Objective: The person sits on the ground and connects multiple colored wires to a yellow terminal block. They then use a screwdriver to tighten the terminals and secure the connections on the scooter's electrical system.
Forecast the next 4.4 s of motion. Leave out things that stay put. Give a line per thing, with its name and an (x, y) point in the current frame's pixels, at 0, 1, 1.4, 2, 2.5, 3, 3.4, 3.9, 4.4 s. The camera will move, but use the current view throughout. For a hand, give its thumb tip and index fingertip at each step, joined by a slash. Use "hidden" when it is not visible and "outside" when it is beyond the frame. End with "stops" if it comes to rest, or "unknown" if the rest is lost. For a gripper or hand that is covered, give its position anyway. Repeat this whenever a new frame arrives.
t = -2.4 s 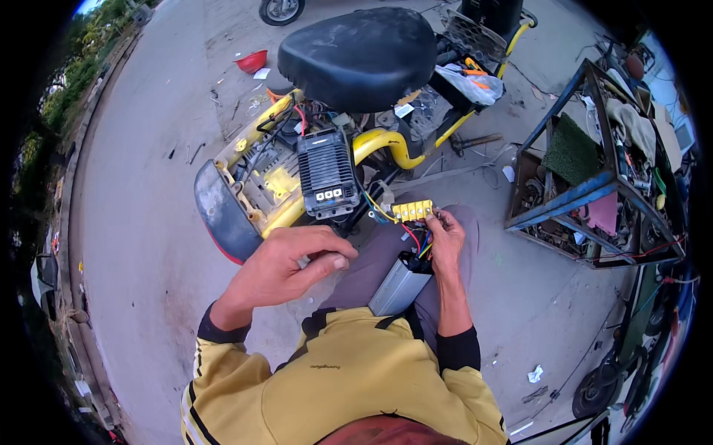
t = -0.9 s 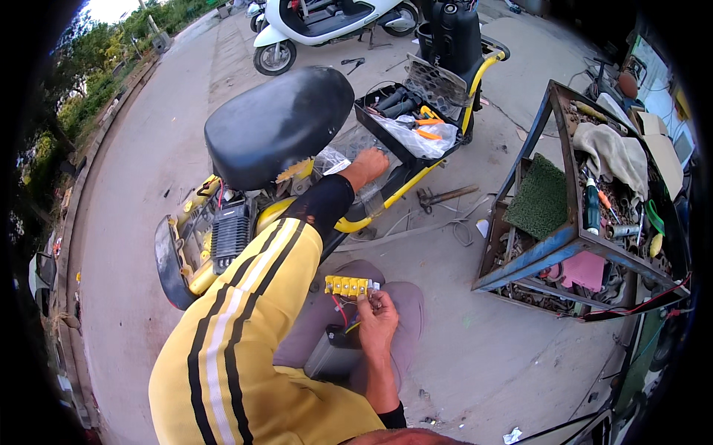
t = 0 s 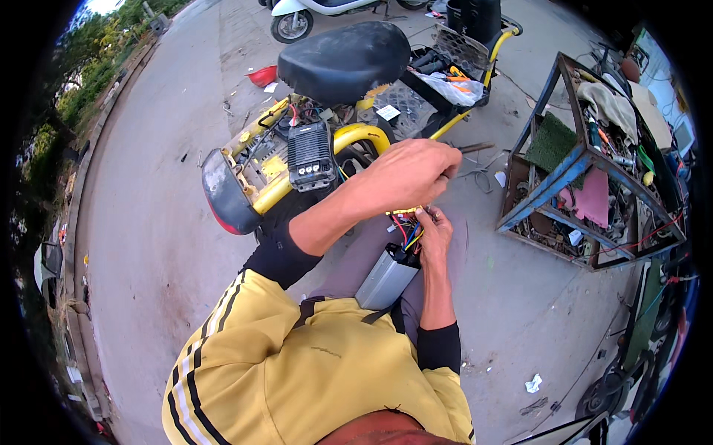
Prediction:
yellow terminal block: (403, 210) (406, 208) (405, 202) (409, 205) (411, 205) (411, 207) (408, 204) (418, 207) (402, 207)
left hand: (441, 178)/(440, 170) (405, 205)/(410, 199) (406, 203)/(409, 196) (408, 204)/(409, 198) (409, 203)/(411, 199) (414, 207)/(417, 201) (413, 206)/(416, 198) (414, 205)/(412, 199) (393, 203)/(398, 198)

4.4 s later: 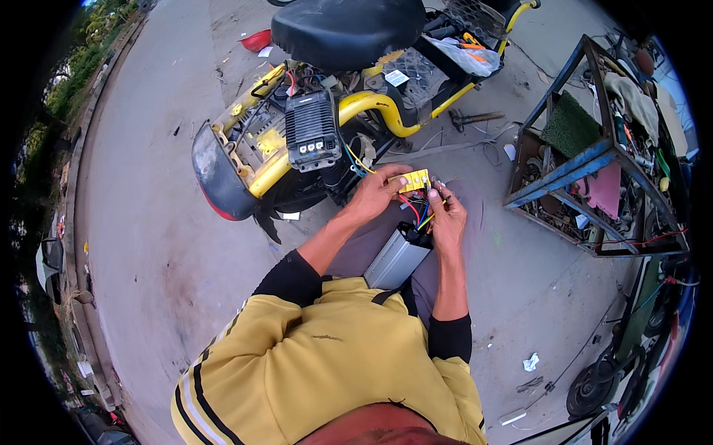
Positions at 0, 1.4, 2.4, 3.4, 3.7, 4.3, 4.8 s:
yellow terminal block: (412, 181) (409, 185) (380, 185) stops
left hand: (403, 178)/(409, 171) (395, 179)/(400, 172) (365, 176)/(358, 171) (365, 178)/(358, 166) (370, 175)/(359, 166) (369, 173)/(358, 162) (368, 182)/(367, 178)
right hand: (431, 191)/(431, 184) (421, 194)/(419, 189) (389, 197)/(389, 188) (383, 193)/(382, 186) (384, 194)/(384, 186) stops

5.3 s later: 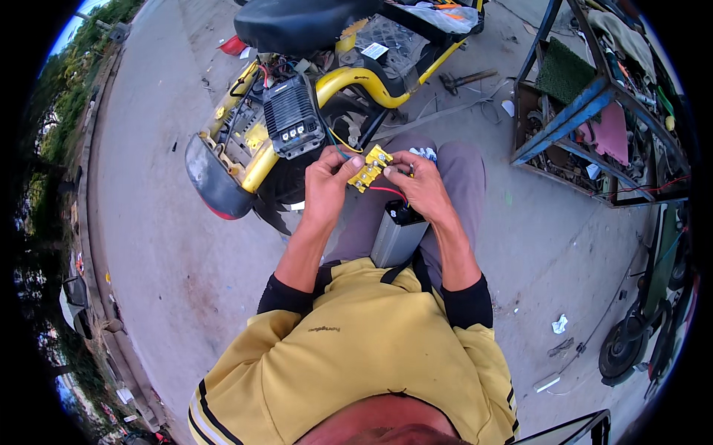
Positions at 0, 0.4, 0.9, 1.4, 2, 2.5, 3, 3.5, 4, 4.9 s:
silver controller with colored wires: (398, 235) (398, 236) (398, 236) (395, 236) (393, 231) (393, 227) (403, 221) (394, 223) (392, 233) (390, 237)
left hand: (361, 161)/(362, 162) (367, 158)/(368, 156) (368, 157)/(362, 149) (366, 158)/(366, 151) (311, 191)/(307, 175) (398, 37)/(398, 36) (384, 49)/(386, 49) (401, 48)/(402, 48) (422, 88)/(433, 82) (372, 168)/(372, 159)
right hand: (386, 172)/(385, 164) (387, 174)/(385, 166) (385, 175)/(383, 169) (384, 171)/(389, 173) (374, 171)/(371, 169) (373, 167)/(371, 167) (380, 167)/(380, 165) (380, 166)/(380, 168) (385, 160)/(381, 162) (382, 167)/(380, 169)

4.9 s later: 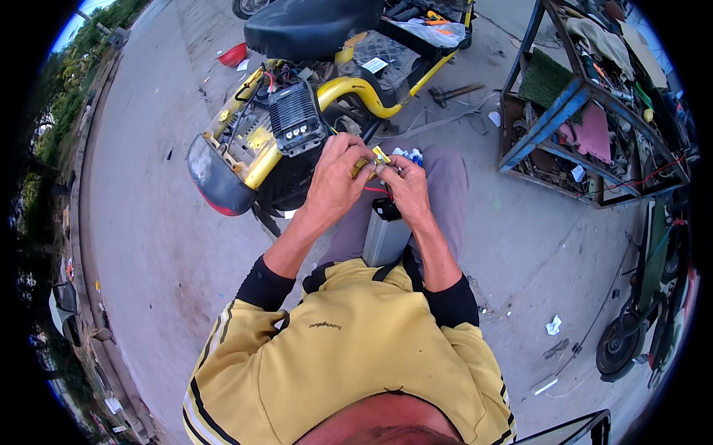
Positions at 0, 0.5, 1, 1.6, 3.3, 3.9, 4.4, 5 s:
left hand: (369, 167)/(369, 158) (374, 165)/(374, 157) (375, 164)/(373, 156) (375, 165)/(373, 156) (378, 167)/(374, 157) (379, 166)/(377, 157) (355, 177)/(346, 160) (370, 168)/(373, 162)
right hand: (377, 167)/(376, 170) (388, 160)/(381, 167) (389, 160)/(380, 168) (388, 158)/(382, 166) (391, 163)/(382, 170) (395, 165)/(387, 170) (402, 165)/(393, 163) (404, 181)/(408, 180)

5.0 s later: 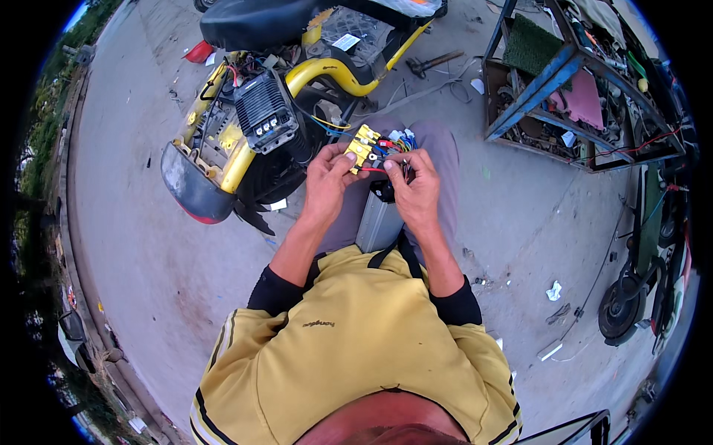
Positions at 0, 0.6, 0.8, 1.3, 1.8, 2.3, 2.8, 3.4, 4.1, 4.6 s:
left hand: (350, 154)/(353, 147) (350, 155)/(355, 145) (351, 152)/(355, 145) (353, 150)/(354, 144) (354, 151)/(353, 143) (352, 153)/(352, 143) (354, 155)/(348, 150) (347, 144)/(342, 138) (337, 146)/(338, 143) (347, 140)/(341, 137)
right hand: (389, 164)/(393, 162) (373, 159)/(380, 156) (371, 159)/(378, 156) (372, 159)/(377, 157) (374, 164)/(378, 160) (380, 162)/(379, 142) (369, 156)/(370, 140) (374, 153)/(376, 140) stops

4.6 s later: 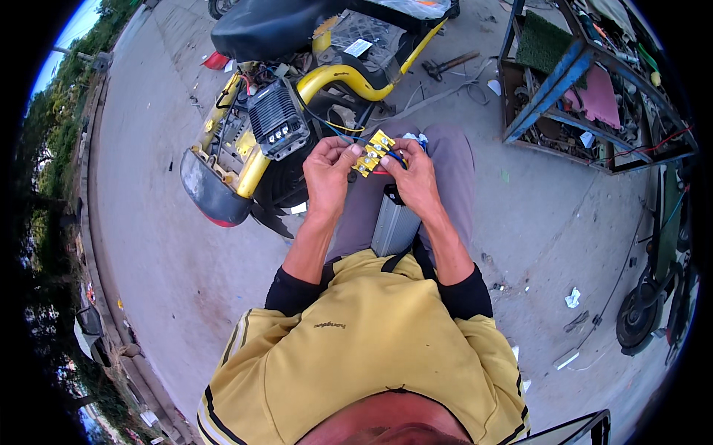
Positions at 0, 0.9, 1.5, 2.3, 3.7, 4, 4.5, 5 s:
left hand: (358, 146)/(353, 142) (360, 143)/(357, 144) (360, 148)/(358, 147) (373, 139)/(369, 129) (405, 27)/(402, 26) (411, 87)/(422, 80) (359, 162)/(363, 153) (360, 162)/(360, 153)
right hand: (384, 159)/(390, 146) (388, 164)/(385, 148) (377, 158)/(384, 146) (371, 154)/(377, 142) (369, 151)/(374, 140) (373, 154)/(379, 144) stops

